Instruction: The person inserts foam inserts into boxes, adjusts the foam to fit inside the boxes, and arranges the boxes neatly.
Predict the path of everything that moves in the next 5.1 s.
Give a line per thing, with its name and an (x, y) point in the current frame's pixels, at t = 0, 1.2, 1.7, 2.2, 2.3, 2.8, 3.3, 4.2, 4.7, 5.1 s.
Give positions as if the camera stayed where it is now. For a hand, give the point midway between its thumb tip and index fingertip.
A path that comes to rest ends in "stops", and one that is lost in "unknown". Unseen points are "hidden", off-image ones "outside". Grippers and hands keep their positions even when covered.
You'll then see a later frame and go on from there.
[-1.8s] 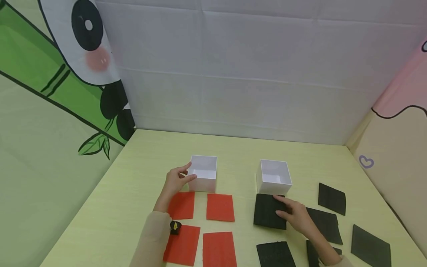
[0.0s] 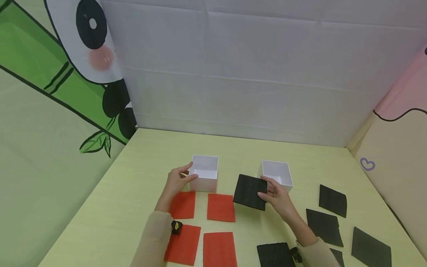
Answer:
black square foam insert: (250, 192) (234, 176) (228, 172) (221, 167) (219, 165) (211, 162) (205, 162) (203, 167) stops
right hand: (253, 185) (237, 171) (231, 167) (224, 162) (223, 160) (214, 156) (208, 156) (202, 160) (204, 162) (200, 166)

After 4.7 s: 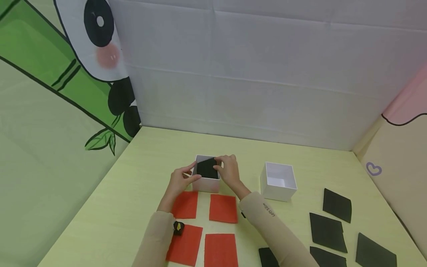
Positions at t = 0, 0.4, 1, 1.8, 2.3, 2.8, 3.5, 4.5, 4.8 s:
right hand: (208, 163) (204, 166) (201, 175) (201, 174) (204, 176) (214, 182) (228, 198) (250, 227) (253, 236)

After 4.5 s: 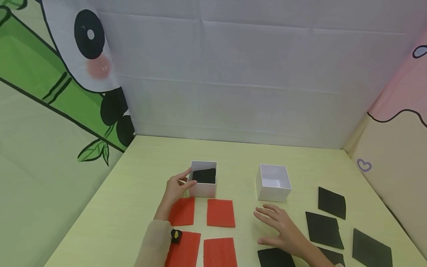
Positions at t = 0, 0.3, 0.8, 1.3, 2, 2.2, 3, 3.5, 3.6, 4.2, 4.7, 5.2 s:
black square foam insert: (276, 259) (276, 259) (276, 259) (276, 259) (276, 259) (275, 259) (280, 254) (274, 254) (271, 250) (269, 219) (257, 203) (246, 192)
right hand: (249, 226) (253, 235) (260, 248) (268, 259) (269, 262) (269, 251) (271, 253) (272, 241) (272, 238) (272, 212) (261, 198) (250, 188)

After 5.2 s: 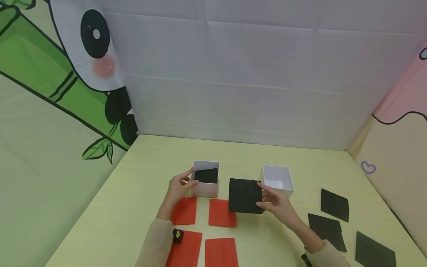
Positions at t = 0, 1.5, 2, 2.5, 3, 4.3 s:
black square foam insert: (246, 196) (220, 174) (212, 169) (206, 170) stops
right hand: (251, 192) (225, 172) (217, 166) (210, 167) (210, 170) (196, 184)

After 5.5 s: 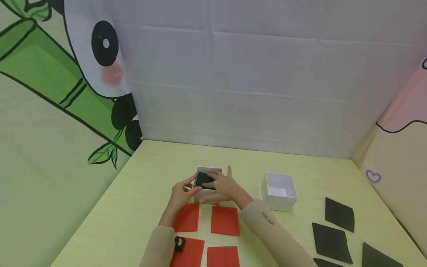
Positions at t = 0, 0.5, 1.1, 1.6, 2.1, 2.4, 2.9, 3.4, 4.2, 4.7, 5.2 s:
right hand: (197, 191) (201, 187) (210, 184) (220, 187) (233, 191) (241, 195) (252, 201) (267, 209) (303, 223) (317, 231) (316, 240)

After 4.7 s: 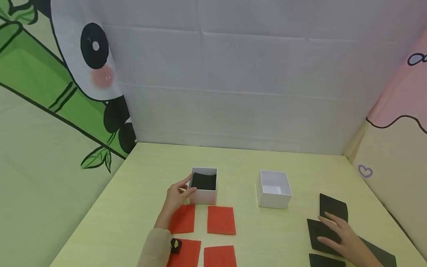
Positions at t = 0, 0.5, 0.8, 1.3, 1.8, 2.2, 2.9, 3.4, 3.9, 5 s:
black square foam insert: (323, 236) (323, 236) (323, 236) (324, 238) (321, 238) (321, 238) (321, 232) (308, 233) (293, 226) (251, 213)
right hand: (311, 227) (311, 236) (311, 240) (311, 241) (314, 240) (316, 236) (319, 224) (305, 225) (289, 218) (252, 206)

